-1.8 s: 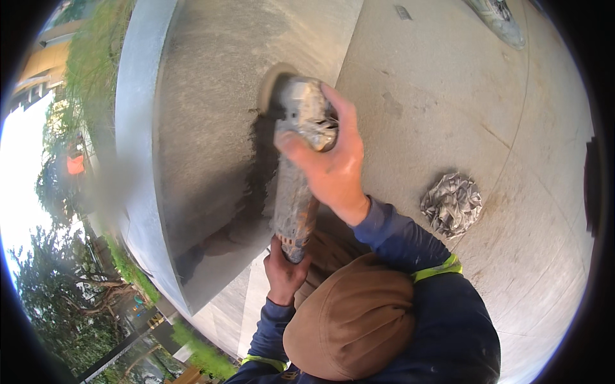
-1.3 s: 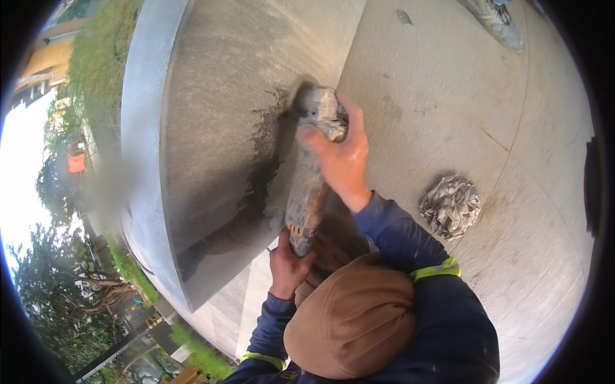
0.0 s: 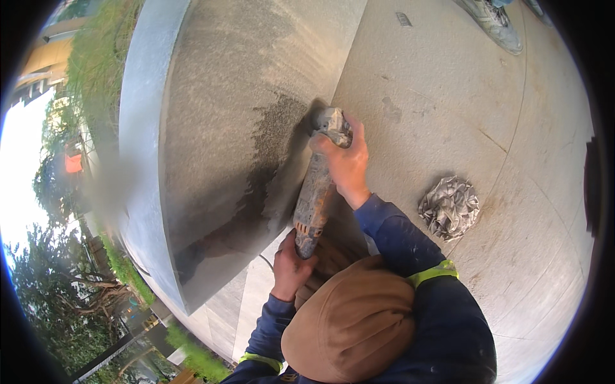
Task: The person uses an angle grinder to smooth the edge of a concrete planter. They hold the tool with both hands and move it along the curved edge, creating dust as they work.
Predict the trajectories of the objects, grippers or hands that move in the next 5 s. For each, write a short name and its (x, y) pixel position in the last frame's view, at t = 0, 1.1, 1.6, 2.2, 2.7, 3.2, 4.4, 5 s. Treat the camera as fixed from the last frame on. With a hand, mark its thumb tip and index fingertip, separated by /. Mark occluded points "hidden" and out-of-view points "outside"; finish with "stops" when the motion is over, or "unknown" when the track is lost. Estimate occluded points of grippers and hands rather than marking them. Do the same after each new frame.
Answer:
dusty orange angle grinder: (318, 180) (314, 176) (322, 178) (312, 178) (301, 180) (298, 178) (295, 177) (301, 179)
left hand: (312, 256)/(298, 230) (310, 254)/(293, 229) (315, 249)/(300, 222) (309, 252)/(290, 227) (306, 257)/(285, 233) stops
right hand: (317, 138)/(342, 116) (311, 132)/(338, 108) (321, 133)/(345, 116) (311, 137)/(340, 111) (298, 141)/(329, 105) (294, 143)/(325, 104) (288, 148)/(322, 105) (299, 142)/(332, 106)

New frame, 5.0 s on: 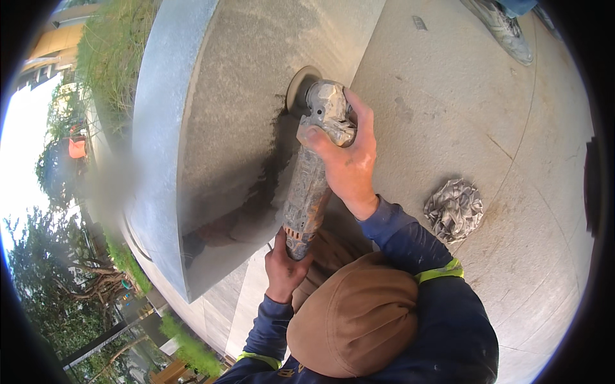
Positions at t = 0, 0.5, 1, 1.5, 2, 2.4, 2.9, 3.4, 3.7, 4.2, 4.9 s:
dusty orange angle grinder: (309, 170) (309, 168) (321, 177) (321, 180) (353, 179) (426, 194) (373, 155) (317, 181) (308, 172) (308, 172) (317, 181)
left hand: (309, 252)/(287, 224) (308, 252)/(286, 224) (315, 252)/(295, 226) (310, 251)/(295, 235) (334, 261)/(318, 247) (132, 138)/(118, 119) (169, 112)/(160, 73) (111, 132)/(113, 79) (103, 143)/(106, 94) (102, 136)/(104, 93) (104, 172)/(106, 122)
right hand: (311, 132)/(345, 98) (309, 131)/(344, 98) (323, 135)/(350, 113) (325, 132)/(351, 114) (354, 155)/(378, 135) (452, 157)/(456, 114) (390, 94)/(410, 82) (311, 166)/(341, 146) (295, 166)/(328, 140) (300, 164)/(332, 146) (307, 167)/(336, 156)

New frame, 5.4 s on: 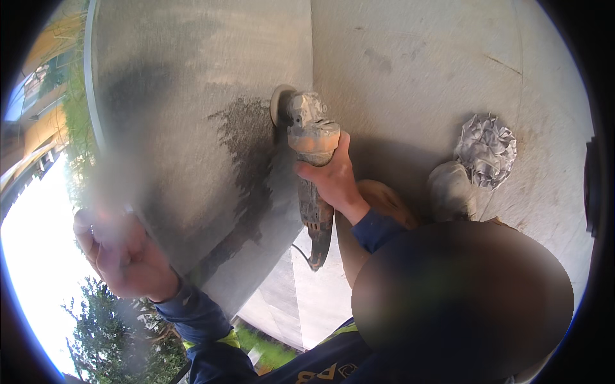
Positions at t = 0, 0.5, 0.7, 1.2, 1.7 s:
dusty orange angle grinder: (312, 171) (321, 163) (317, 166) (317, 158) (324, 151)
left hand: (102, 240)/(89, 204) (101, 232)/(84, 194) stops
right hand: (300, 160)/(327, 134) (303, 152)/(333, 128) (303, 155)/(331, 129) (300, 144)/(330, 121) (304, 133)/(334, 114)

